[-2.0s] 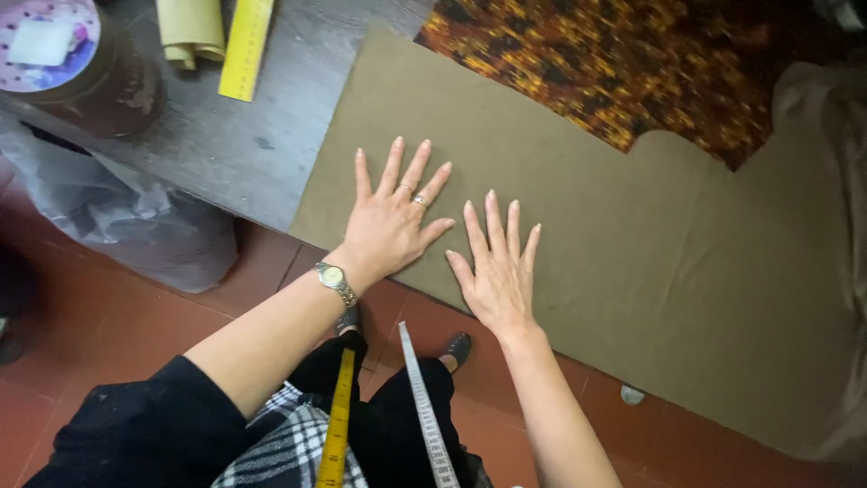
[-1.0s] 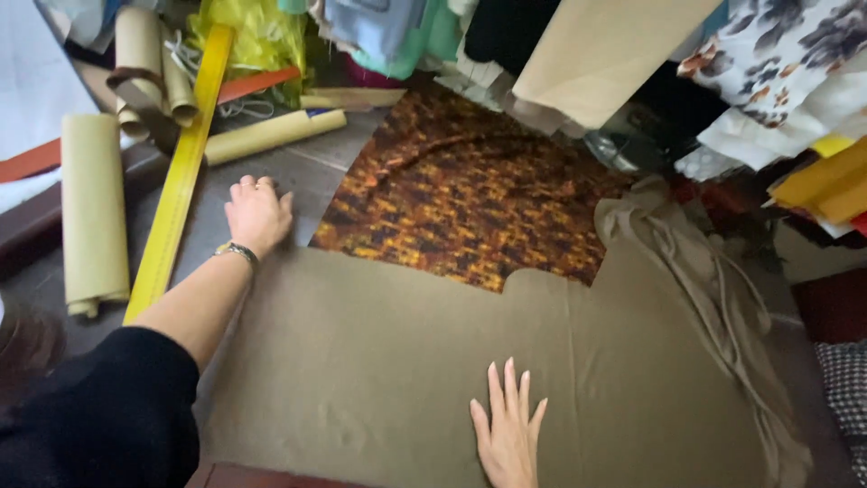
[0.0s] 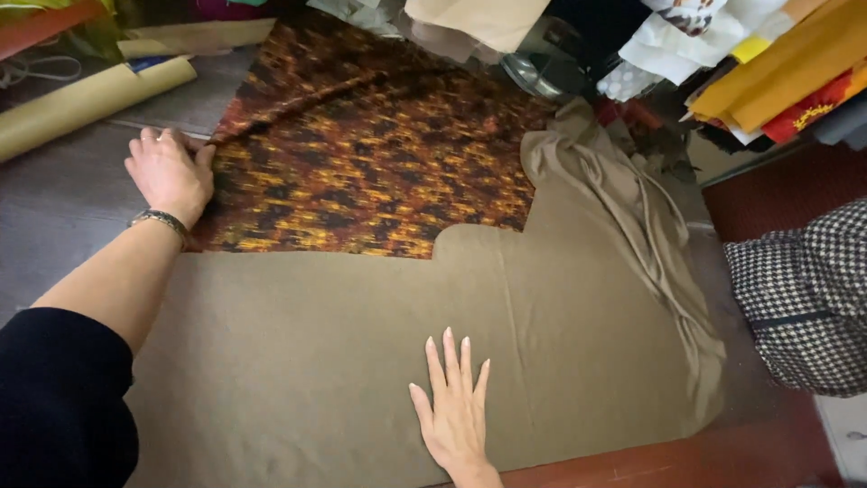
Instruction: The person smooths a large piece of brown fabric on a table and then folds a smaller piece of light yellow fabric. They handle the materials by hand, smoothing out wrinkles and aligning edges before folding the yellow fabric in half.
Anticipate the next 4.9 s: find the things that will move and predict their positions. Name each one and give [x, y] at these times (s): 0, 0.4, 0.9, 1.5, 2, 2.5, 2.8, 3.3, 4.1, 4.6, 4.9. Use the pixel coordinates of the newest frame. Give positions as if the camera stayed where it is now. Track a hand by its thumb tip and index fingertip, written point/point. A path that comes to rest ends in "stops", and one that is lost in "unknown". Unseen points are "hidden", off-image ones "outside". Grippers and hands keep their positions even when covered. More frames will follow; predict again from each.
large brown fabric: [454, 352] [454, 352] [454, 352] [454, 352] [454, 352] [454, 352] [454, 352] [447, 369] [443, 381] stops
orange and black patterned fabric: [373, 156] [382, 161] [372, 155] [379, 153] [374, 156] [402, 269] stops
left hand: [209, 144]/[192, 152] [256, 190]/[237, 161] [223, 127]/[229, 119] [249, 124]/[213, 116] [237, 145]/[219, 141] [278, 261]/[269, 213] [219, 380]/[217, 338] outside outside outside outside
right hand: [413, 384]/[429, 340] [412, 387]/[429, 342] [411, 384]/[428, 340] [412, 387]/[429, 343] [413, 385]/[429, 341] [490, 378]/[499, 339] [527, 414]/[525, 388] outside/[394, 486] outside outside outside

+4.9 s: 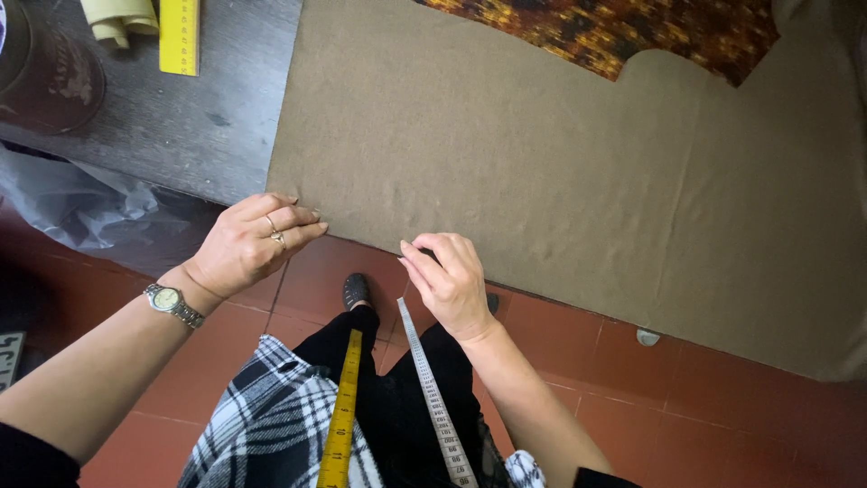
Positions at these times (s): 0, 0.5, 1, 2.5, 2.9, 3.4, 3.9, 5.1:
large brown fabric: [599, 190] [603, 186] [608, 183] [605, 184] [609, 191] [604, 181] [611, 184] [616, 175]
left hand: [311, 228]/[317, 231] [318, 231]/[325, 229] [391, 252]/[399, 249] [478, 220]/[472, 155] [430, 185]/[414, 116] [412, 150]/[391, 80] [471, 286]/[489, 276] [595, 283]/[614, 231]
right hand: [404, 257]/[403, 248] [461, 272]/[464, 257] [485, 279]/[487, 266] [507, 219]/[530, 173] [499, 226]/[527, 180] [636, 242]/[658, 213] [588, 318]/[591, 306] [649, 276]/[670, 239]

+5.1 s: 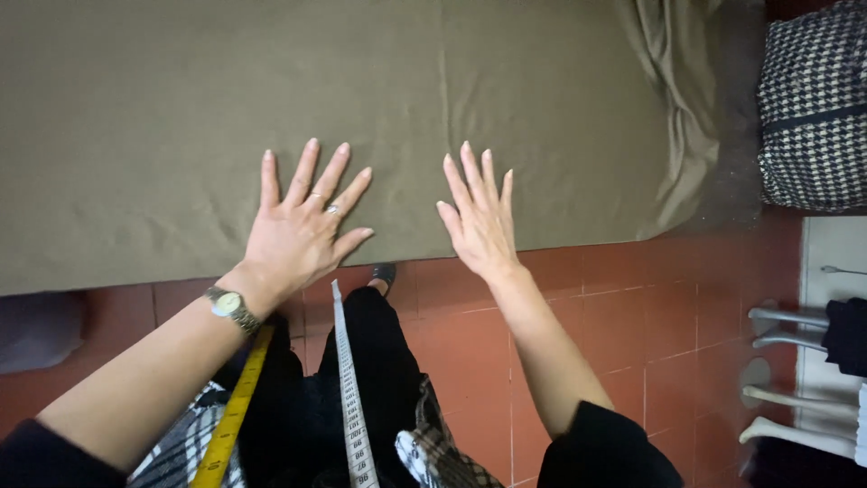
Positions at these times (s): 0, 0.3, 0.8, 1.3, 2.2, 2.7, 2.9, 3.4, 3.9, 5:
large brown fabric: [359, 108] [369, 110] [378, 116] [372, 122] [372, 127] [372, 126] [373, 121] [371, 124] [383, 115] [415, 113]
left hand: [370, 234]/[370, 172] [381, 222]/[382, 162] [407, 222]/[407, 162] [287, 247]/[243, 178] [385, 268]/[391, 227] [391, 268]/[390, 226] [352, 232]/[350, 182] [280, 214]/[234, 148] [320, 284]/[325, 251] [409, 61]/outside
right hand: [442, 203]/[446, 159] [471, 202]/[474, 161] [473, 214]/[475, 175] [453, 259]/[454, 249] [445, 262]/[441, 233] [446, 267]/[443, 231] [472, 219]/[467, 185] [473, 212]/[480, 169] [494, 231]/[494, 220] [615, 73]/[629, 40]

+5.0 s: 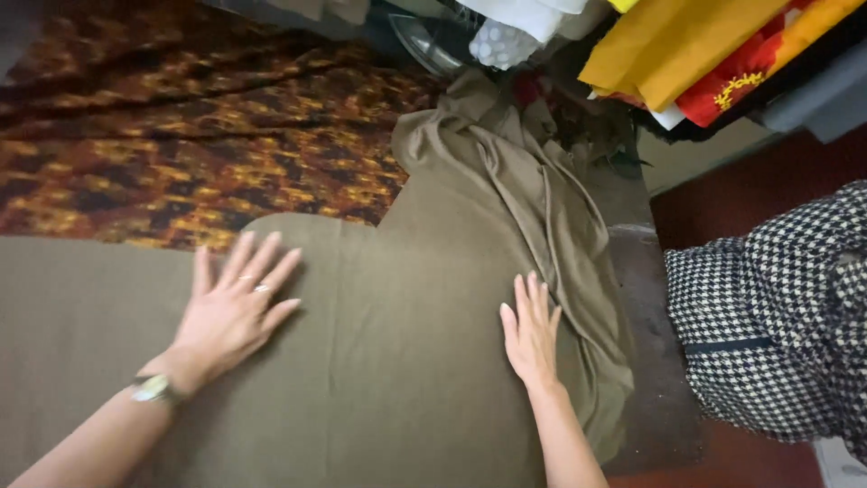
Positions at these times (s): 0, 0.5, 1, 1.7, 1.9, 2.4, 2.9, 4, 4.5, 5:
large brown fabric: [264, 373] [274, 342] [337, 368] [358, 404] [360, 405] [361, 392] [348, 365] [393, 356] [432, 363] [415, 363]
left hand: [294, 305]/[299, 253] [319, 284]/[319, 231] [387, 374]/[384, 318] outside/[423, 472] outside outside [429, 326]/[429, 296] unknown
right hand: [506, 306]/[518, 278] [519, 303]/[528, 277] [515, 368]/[523, 332] [562, 426]/[557, 408] outside/[548, 487] outside [573, 321]/[564, 308] [541, 294]/[534, 279] [610, 327]/[607, 312] [631, 406]/[631, 409]

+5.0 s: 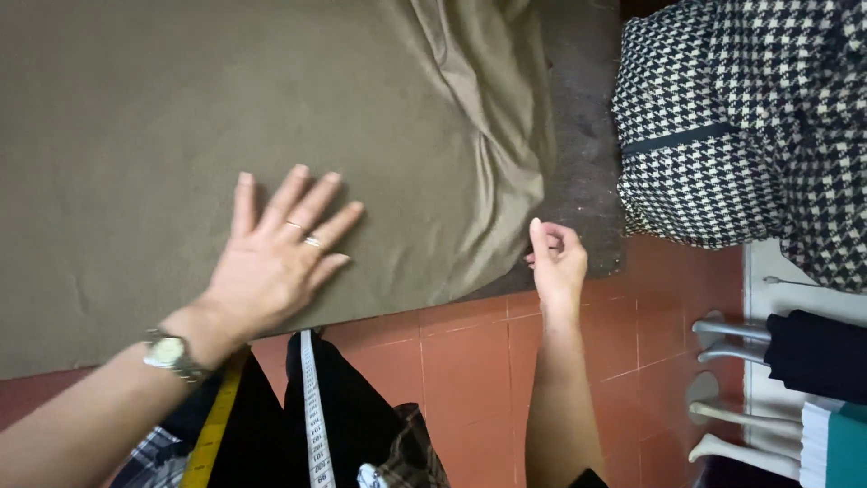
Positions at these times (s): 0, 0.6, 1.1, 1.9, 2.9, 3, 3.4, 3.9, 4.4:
large brown fabric: [149, 163] [138, 173] [73, 186] [65, 207] [55, 173] [56, 176] [57, 190] stops
left hand: [346, 260]/[359, 205] [404, 291]/[417, 241] [245, 254]/[238, 197] [247, 345]/[259, 335] [243, 351]/[262, 332] [247, 351]/[263, 332] [248, 348]/[264, 339] [254, 348]/[263, 342] [268, 344]/[265, 326]
right hand: [537, 222]/[540, 227] [527, 236]/[535, 248] [426, 295]/[421, 281] [414, 312]/[405, 307] [408, 314]/[406, 313] [409, 312]/[407, 312] [413, 315]/[404, 312] [415, 311]/[404, 310] [409, 315]/[409, 300]

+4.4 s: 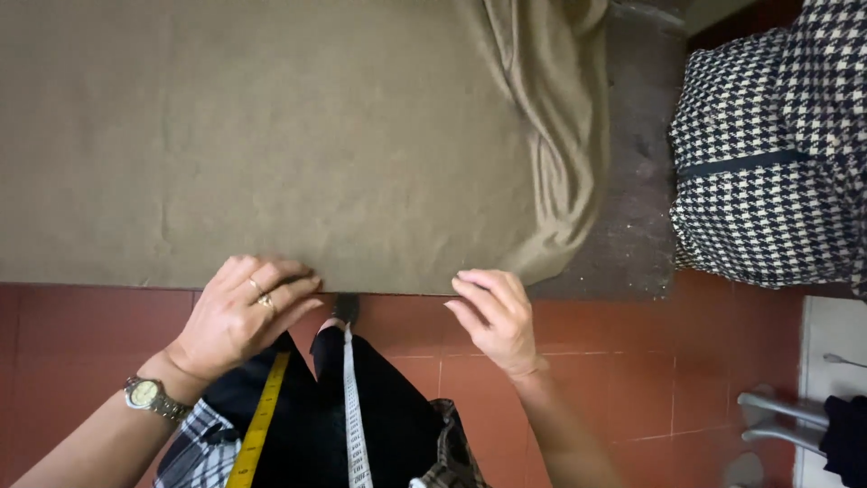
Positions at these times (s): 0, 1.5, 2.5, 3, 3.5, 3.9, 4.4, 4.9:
large brown fabric: [176, 119] [162, 131] [113, 117] [68, 107] [50, 107] [35, 103] [36, 104] [8, 98]
left hand: [317, 295]/[318, 277] [303, 295]/[325, 289] [259, 302]/[273, 285] [177, 292]/[194, 286] [184, 294]/[180, 266] [165, 293]/[154, 257] [166, 293]/[156, 256] [109, 232]/[89, 170]
right hand: [451, 296]/[453, 280] [422, 303]/[422, 290] [357, 301]/[354, 285] [350, 297]/[337, 292] [321, 303]/[317, 285] [264, 301]/[252, 279] [265, 296]/[255, 279] [234, 240]/[223, 203]

